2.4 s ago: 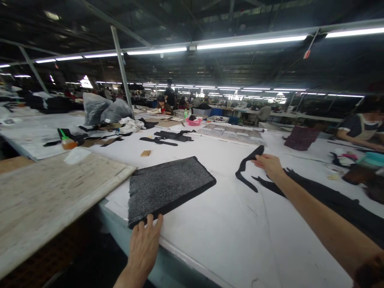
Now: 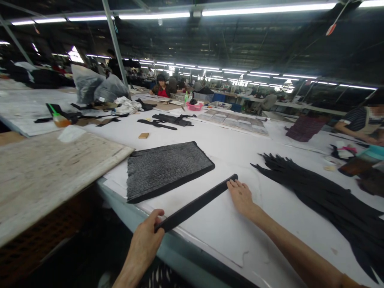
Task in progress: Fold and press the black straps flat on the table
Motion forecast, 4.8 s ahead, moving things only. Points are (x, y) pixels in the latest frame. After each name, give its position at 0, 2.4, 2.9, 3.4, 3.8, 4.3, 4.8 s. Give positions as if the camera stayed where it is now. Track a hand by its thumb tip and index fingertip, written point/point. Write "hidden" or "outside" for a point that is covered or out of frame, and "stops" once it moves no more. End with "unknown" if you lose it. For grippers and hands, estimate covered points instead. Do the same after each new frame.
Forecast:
black fabric strap: (197, 204) hidden hidden (177, 221) stops
right hand: (236, 189)/(228, 183) (235, 185)/(223, 182) (233, 182)/(223, 181) (233, 180)/(224, 179) (232, 181)/(225, 180) (230, 179)/(224, 179) (226, 177)/(225, 182)

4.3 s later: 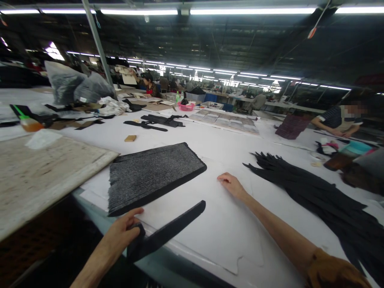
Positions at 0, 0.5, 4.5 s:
right hand: (222, 181)/(217, 182) (219, 179)/(217, 185) (226, 206)/(228, 212)

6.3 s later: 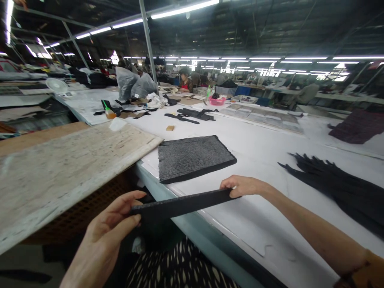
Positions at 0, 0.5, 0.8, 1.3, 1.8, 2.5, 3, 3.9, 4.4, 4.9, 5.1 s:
black fabric strap: (182, 206) (227, 182) (228, 185) (232, 186) stops
right hand: (235, 196)/(224, 196) (265, 165)/(251, 163) (258, 184)/(243, 176) (239, 188)/(243, 193) (210, 205)/(215, 214) (200, 209)/(206, 222) (213, 195)/(213, 201) (204, 191)/(201, 193) (202, 192)/(200, 196) (206, 190)/(205, 194) (206, 192)/(204, 195)

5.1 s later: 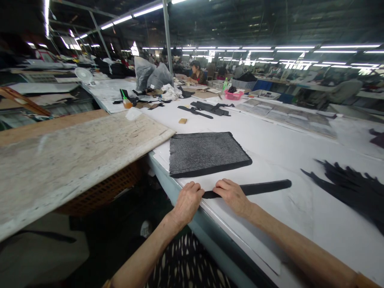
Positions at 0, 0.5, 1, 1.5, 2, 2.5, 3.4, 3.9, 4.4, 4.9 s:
black fabric strap: (248, 190) (248, 189) (249, 189) (249, 193) (237, 193) (226, 196) (195, 210) (197, 210) (198, 209) (184, 218)
left hand: (200, 194)/(202, 198) (198, 198)/(202, 199) (198, 198)/(202, 198) (181, 201)/(193, 196) (191, 197)/(189, 205) (184, 202)/(182, 209) unknown
right hand: (216, 191)/(213, 194) (216, 194)/(212, 194) (216, 194)/(208, 193) (220, 195)/(209, 193) (204, 198)/(198, 197) (218, 196)/(214, 196) (203, 204)/(201, 205) (204, 203)/(204, 205) (222, 196)/(218, 198) (215, 198)/(211, 200)

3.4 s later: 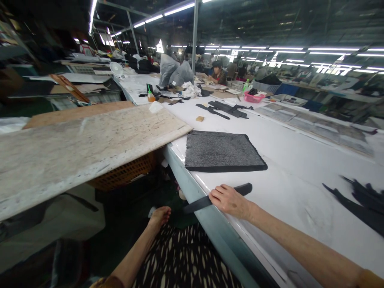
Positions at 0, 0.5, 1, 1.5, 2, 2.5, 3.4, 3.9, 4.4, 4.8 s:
black fabric strap: (208, 201) (209, 200) (210, 201) (196, 205) (190, 209) (189, 210) (216, 193) outside hidden hidden
right hand: (214, 197)/(212, 198) (216, 196)/(215, 198) (234, 194)/(229, 194) (227, 194)/(222, 195) (221, 197)/(219, 198) (234, 194)/(228, 194) (243, 190)/(244, 193) outside (334, 193)/(327, 195) (206, 176)/(207, 176)

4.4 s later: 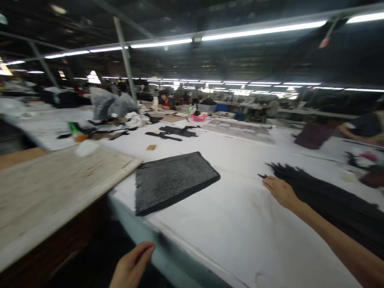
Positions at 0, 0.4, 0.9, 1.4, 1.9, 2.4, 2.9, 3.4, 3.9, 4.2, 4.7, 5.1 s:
black fabric strap: hidden (188, 196) (188, 196) (187, 197) (223, 174) (260, 173) (214, 195) (202, 202) (203, 203) (209, 205) (214, 204) (214, 204)
left hand: (154, 250)/(155, 254) (139, 244)/(152, 231) (139, 243)/(154, 220) (143, 232)/(152, 219) (150, 223)/(166, 205) (150, 219)/(164, 204) (187, 204)/(185, 209) (165, 231)/(173, 216) (164, 230)/(171, 215) (167, 230)/(176, 216) (168, 234)/(175, 221) (166, 231)/(175, 224)
right hand: (264, 183)/(262, 186) (165, 218)/(166, 217) (156, 212)/(157, 216) (160, 205)/(157, 211) (235, 157)/(240, 161) (258, 150)/(263, 155) (198, 205)/(198, 211) (187, 231)/(188, 225) (228, 199)/(219, 193) (238, 201)/(229, 201) (185, 222)/(179, 223) (182, 222)/(181, 225)

